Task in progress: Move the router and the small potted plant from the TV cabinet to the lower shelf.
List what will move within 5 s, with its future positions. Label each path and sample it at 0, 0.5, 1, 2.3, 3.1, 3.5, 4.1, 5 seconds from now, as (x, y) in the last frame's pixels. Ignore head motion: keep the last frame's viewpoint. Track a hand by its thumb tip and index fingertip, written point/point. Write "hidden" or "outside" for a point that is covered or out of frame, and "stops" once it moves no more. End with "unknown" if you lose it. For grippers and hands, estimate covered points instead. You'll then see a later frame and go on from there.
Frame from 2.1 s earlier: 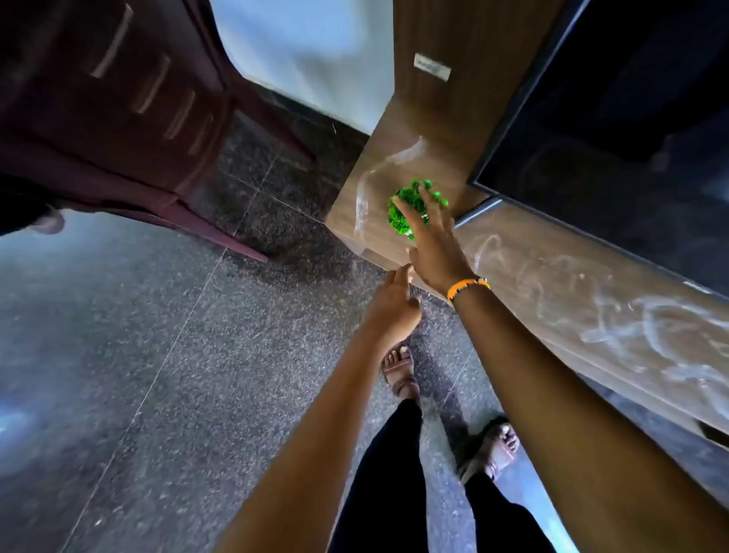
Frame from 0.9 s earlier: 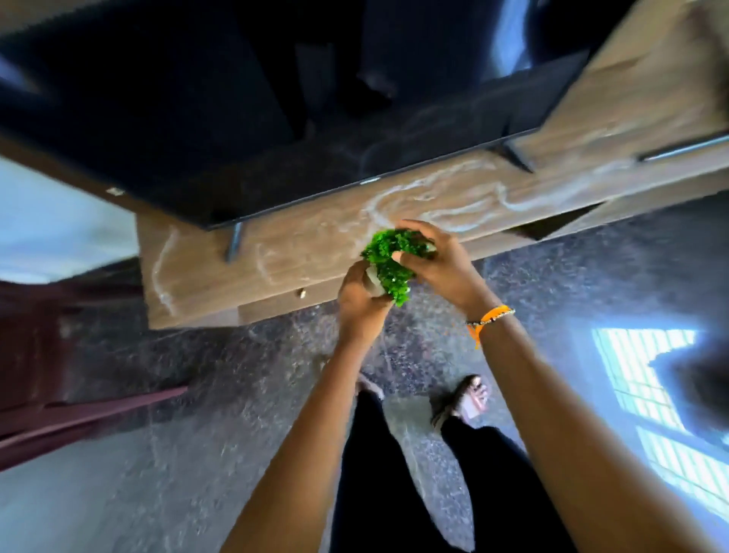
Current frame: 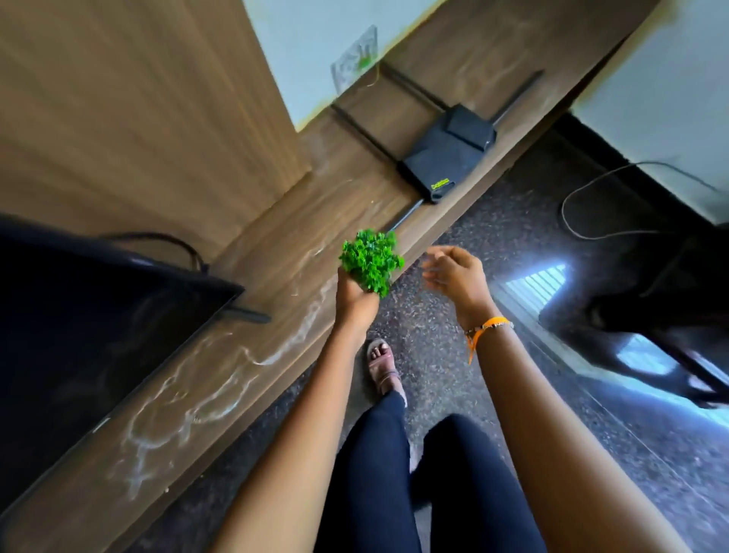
small green plant in white pot: (371, 261) (431, 182) (438, 165) (649, 255) (527, 179) (481, 191) (459, 194) (463, 195)
black router with antennas: (448, 153) (448, 153) (446, 141) (675, 230) (551, 169) (500, 164) (485, 161) (486, 161)
left hand: (385, 281)/(366, 254) (444, 202)/(440, 194) (453, 182)/(433, 173) (650, 283)/(630, 261) (528, 196)/(515, 187) (486, 202)/(474, 198) (457, 206)/(448, 203) (506, 177)/(513, 175)
right hand: (438, 258)/(428, 252) (466, 170)/(464, 170) (466, 142)/(477, 144) (707, 235)/outside (568, 170)/(574, 170) (515, 167)/(512, 167) (498, 172)/(501, 168) (507, 163)/(509, 161)

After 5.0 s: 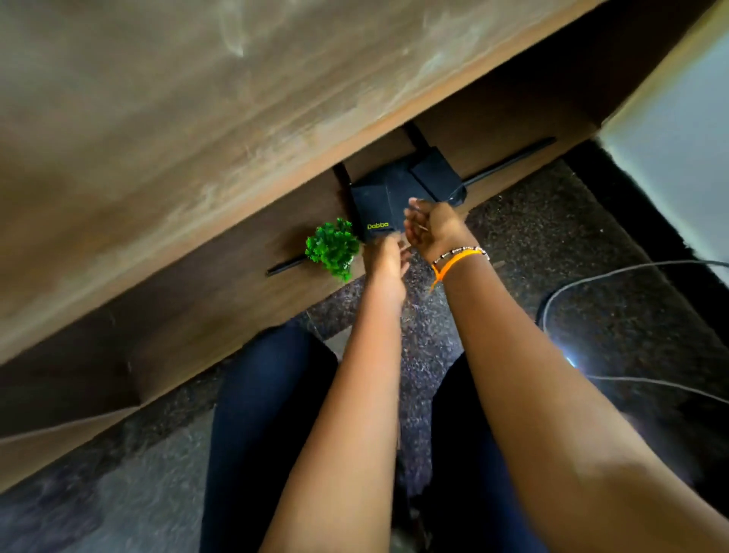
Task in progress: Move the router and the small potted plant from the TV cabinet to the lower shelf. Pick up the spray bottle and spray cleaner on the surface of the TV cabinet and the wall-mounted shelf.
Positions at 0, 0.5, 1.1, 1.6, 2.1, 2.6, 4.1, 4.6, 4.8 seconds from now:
left hand: (399, 236)/(404, 235) (533, 226)/(572, 237) unknown
right hand: (413, 207)/(410, 204) (561, 218)/(573, 207) unknown

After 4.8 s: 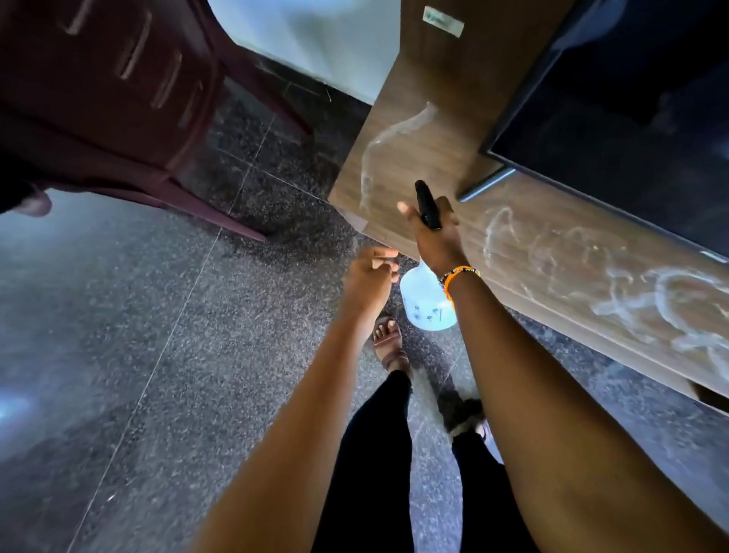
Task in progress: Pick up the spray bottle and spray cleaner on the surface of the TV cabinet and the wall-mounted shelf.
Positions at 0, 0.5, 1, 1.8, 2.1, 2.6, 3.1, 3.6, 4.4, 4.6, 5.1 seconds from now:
white spray bottle with black nozzle: (428, 282) (466, 319) (585, 392) (715, 487) outside outside outside outside outside outside outside
left hand: (382, 266)/(394, 255) (442, 276)/(453, 270) (586, 348)/(594, 344) outside outside outside outside outside outside outside outside
right hand: (400, 204)/(426, 219) (479, 246)/(492, 236) (621, 328)/(638, 308) outside outside outside outside outside outside outside outside

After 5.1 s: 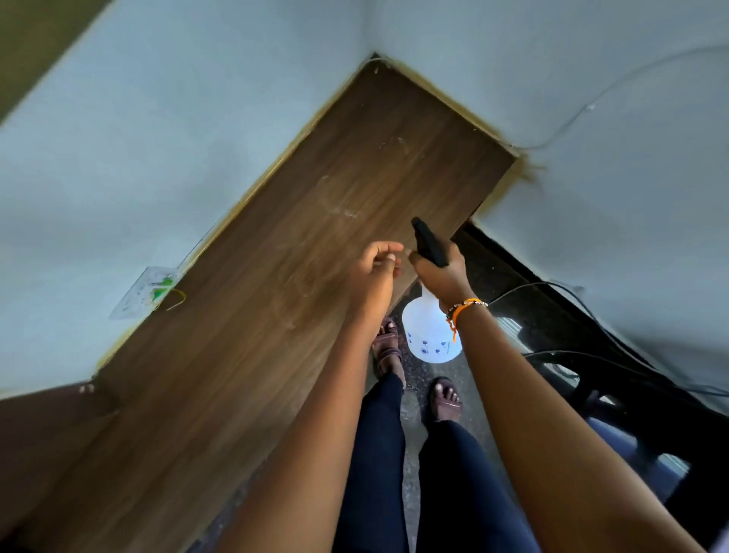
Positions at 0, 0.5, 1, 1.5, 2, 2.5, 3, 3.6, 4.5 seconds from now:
white spray bottle with black nozzle: (432, 311) (380, 414) outside outside outside (229, 155) outside hidden hidden
left hand: (388, 258)/(405, 250) (274, 359)/(285, 352) outside outside outside (67, 180)/outside (240, 121)/outside unknown
right hand: (411, 254)/(418, 251) (296, 354)/(303, 351) outside outside outside outside outside unknown

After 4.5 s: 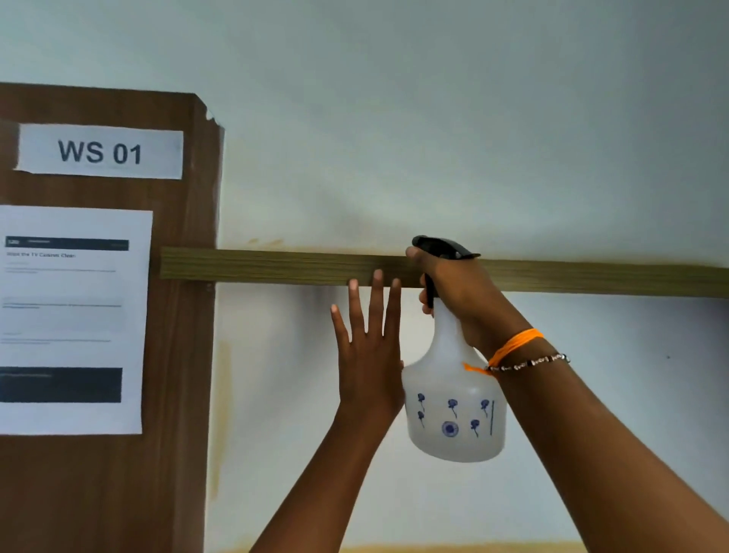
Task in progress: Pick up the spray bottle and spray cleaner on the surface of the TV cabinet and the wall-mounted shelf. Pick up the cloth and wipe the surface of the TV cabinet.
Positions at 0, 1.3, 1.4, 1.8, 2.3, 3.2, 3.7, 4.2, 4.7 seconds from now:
white spray bottle with black nozzle: (451, 376) outside outside outside hidden hidden hidden hidden hidden
left hand: (399, 347)/(386, 282) (644, 355)/(679, 283) (663, 361)/(686, 283) outside unknown
right hand: (405, 248)/(409, 261) outside outside outside unknown

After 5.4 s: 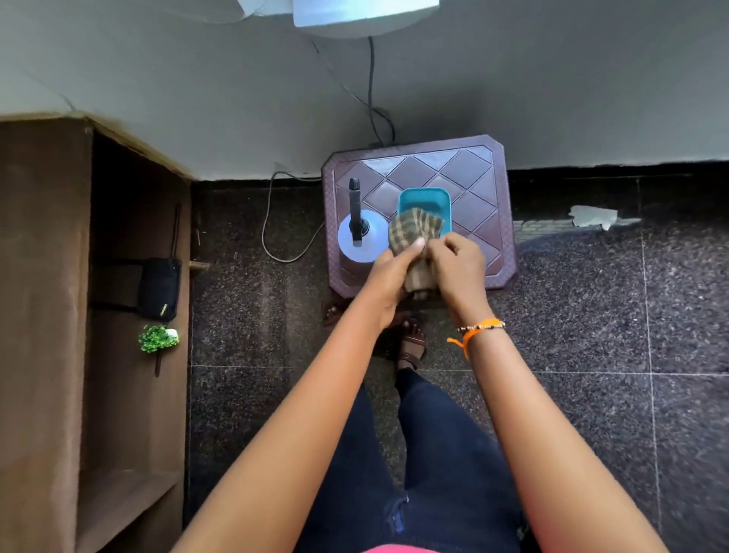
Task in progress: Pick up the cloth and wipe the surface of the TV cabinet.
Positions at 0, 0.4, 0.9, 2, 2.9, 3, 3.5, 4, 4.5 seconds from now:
brown checked cloth: (416, 246) (352, 328) outside outside outside outside outside outside outside
left hand: (418, 244)/(426, 246) (337, 333)/(346, 315) outside outside outside outside outside outside outside
right hand: (425, 243)/(431, 261) (349, 310)/(333, 323) outside outside outside outside outside outside outside

